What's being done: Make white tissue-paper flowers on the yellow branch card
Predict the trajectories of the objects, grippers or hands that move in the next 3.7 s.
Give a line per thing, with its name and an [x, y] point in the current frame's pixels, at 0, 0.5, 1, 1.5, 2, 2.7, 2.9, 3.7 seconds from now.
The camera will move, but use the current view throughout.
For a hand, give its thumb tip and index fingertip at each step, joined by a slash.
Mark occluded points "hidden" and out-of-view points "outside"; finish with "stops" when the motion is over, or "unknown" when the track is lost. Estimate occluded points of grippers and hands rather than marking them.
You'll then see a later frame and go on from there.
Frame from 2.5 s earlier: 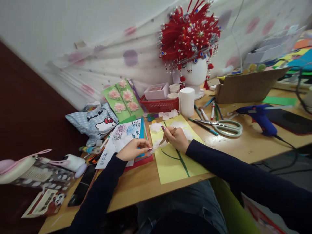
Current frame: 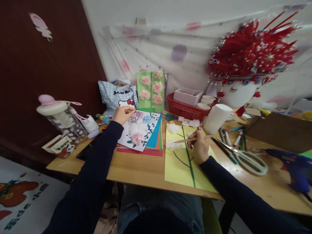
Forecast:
wooden stick tool: [192, 139] [193, 139] [193, 139] [192, 140] [191, 144] [196, 145] [193, 145] [179, 149]
white tissue piece: hidden hidden hidden hidden [148, 133] [177, 147] [177, 146] [171, 146]
left hand: [134, 111]/[134, 111] [124, 129]/[122, 126] [123, 128]/[120, 127] [125, 125]/[127, 122] [148, 133]/[146, 131] [175, 147]/[172, 148] [175, 147]/[173, 146] [171, 163]/[172, 134]
right hand: [198, 127]/[191, 139] [199, 128]/[192, 139] [198, 127]/[191, 139] [196, 126]/[190, 139] [193, 130]/[188, 144] [202, 133]/[192, 146] [194, 135]/[188, 147] [178, 147]/[181, 155]

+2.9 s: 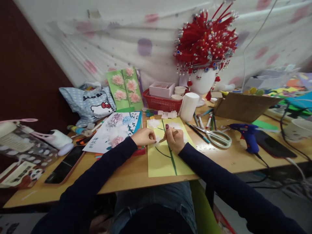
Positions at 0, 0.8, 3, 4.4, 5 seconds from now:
wooden stick tool: [168, 136] [157, 143] [168, 134] [162, 140] [154, 144]
white tissue piece: [157, 140] [149, 142] hidden hidden hidden
white tissue piece: hidden hidden [106, 130] [152, 141] [150, 141]
left hand: [155, 141]/[154, 141] [153, 158]/[152, 129] [106, 131]/[104, 130] [152, 141]/[150, 141] [154, 159]/[151, 127]
right hand: [167, 127]/[165, 139] [155, 142]/[160, 148] [170, 122]/[167, 136] [161, 132]/[161, 144] [153, 143]/[157, 150]

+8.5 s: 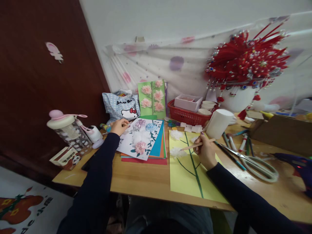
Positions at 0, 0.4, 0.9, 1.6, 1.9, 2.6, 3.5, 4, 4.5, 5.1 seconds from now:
wooden stick tool: [197, 145] [195, 152] [196, 149] [197, 151] [196, 150] [196, 149] [199, 151] stops
white tissue piece: hidden [153, 135] [185, 162] [185, 154] [179, 153] hidden hidden hidden hidden hidden
left hand: [128, 126]/[128, 125] [153, 134]/[151, 131] [187, 162]/[186, 162] [185, 154]/[184, 151] [180, 169]/[178, 144] [179, 173]/[176, 144] [139, 126]/[139, 125] [134, 134]/[134, 134] [136, 136]/[134, 136] [137, 137]/[136, 135]
right hand: [200, 133]/[198, 143] [202, 134]/[198, 149] [199, 136]/[193, 149] [201, 138]/[194, 152] [200, 139]/[193, 152] [202, 137]/[194, 150] stops

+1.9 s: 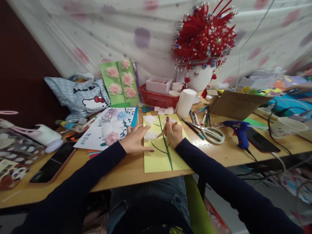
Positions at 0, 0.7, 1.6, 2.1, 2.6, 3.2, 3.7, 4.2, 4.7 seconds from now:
left hand: [153, 151]/[150, 128] [153, 155]/[149, 129] [106, 115]/[107, 115] [102, 126]/[102, 126] [105, 128]/[103, 128] [105, 129]/[105, 127] [107, 127]/[105, 128] [100, 135]/[104, 132] [102, 131]/[99, 130]

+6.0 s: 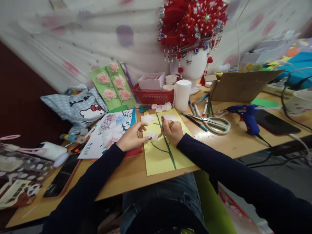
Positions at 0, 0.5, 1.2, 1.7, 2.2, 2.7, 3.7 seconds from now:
wooden stick tool: [165, 131] [161, 137] [166, 128] [165, 130] [170, 126] [166, 131] [164, 131]
left hand: [151, 138]/[147, 126] [152, 155]/[147, 127] stops
right hand: [163, 119]/[163, 133] [161, 132]/[161, 140] [166, 116]/[164, 130] [164, 117]/[164, 131] [173, 113]/[168, 128] [165, 118]/[165, 132] [160, 123]/[161, 134]

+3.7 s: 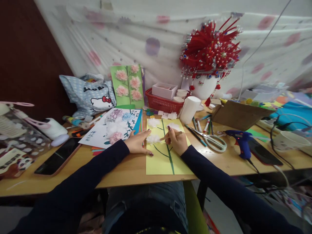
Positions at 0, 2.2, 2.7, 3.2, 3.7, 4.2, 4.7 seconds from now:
wooden stick tool: [170, 136] [175, 135] [176, 135] [178, 134] [178, 133] [177, 133] [174, 130]
white tissue piece: hidden hidden hidden hidden hidden [107, 109] [156, 123]
right hand: [169, 128]/[166, 138] [180, 122]/[174, 135] [180, 122]/[175, 136] [181, 120]/[175, 135] [181, 120]/[175, 135] [181, 120]/[175, 133] [169, 127]/[166, 131]

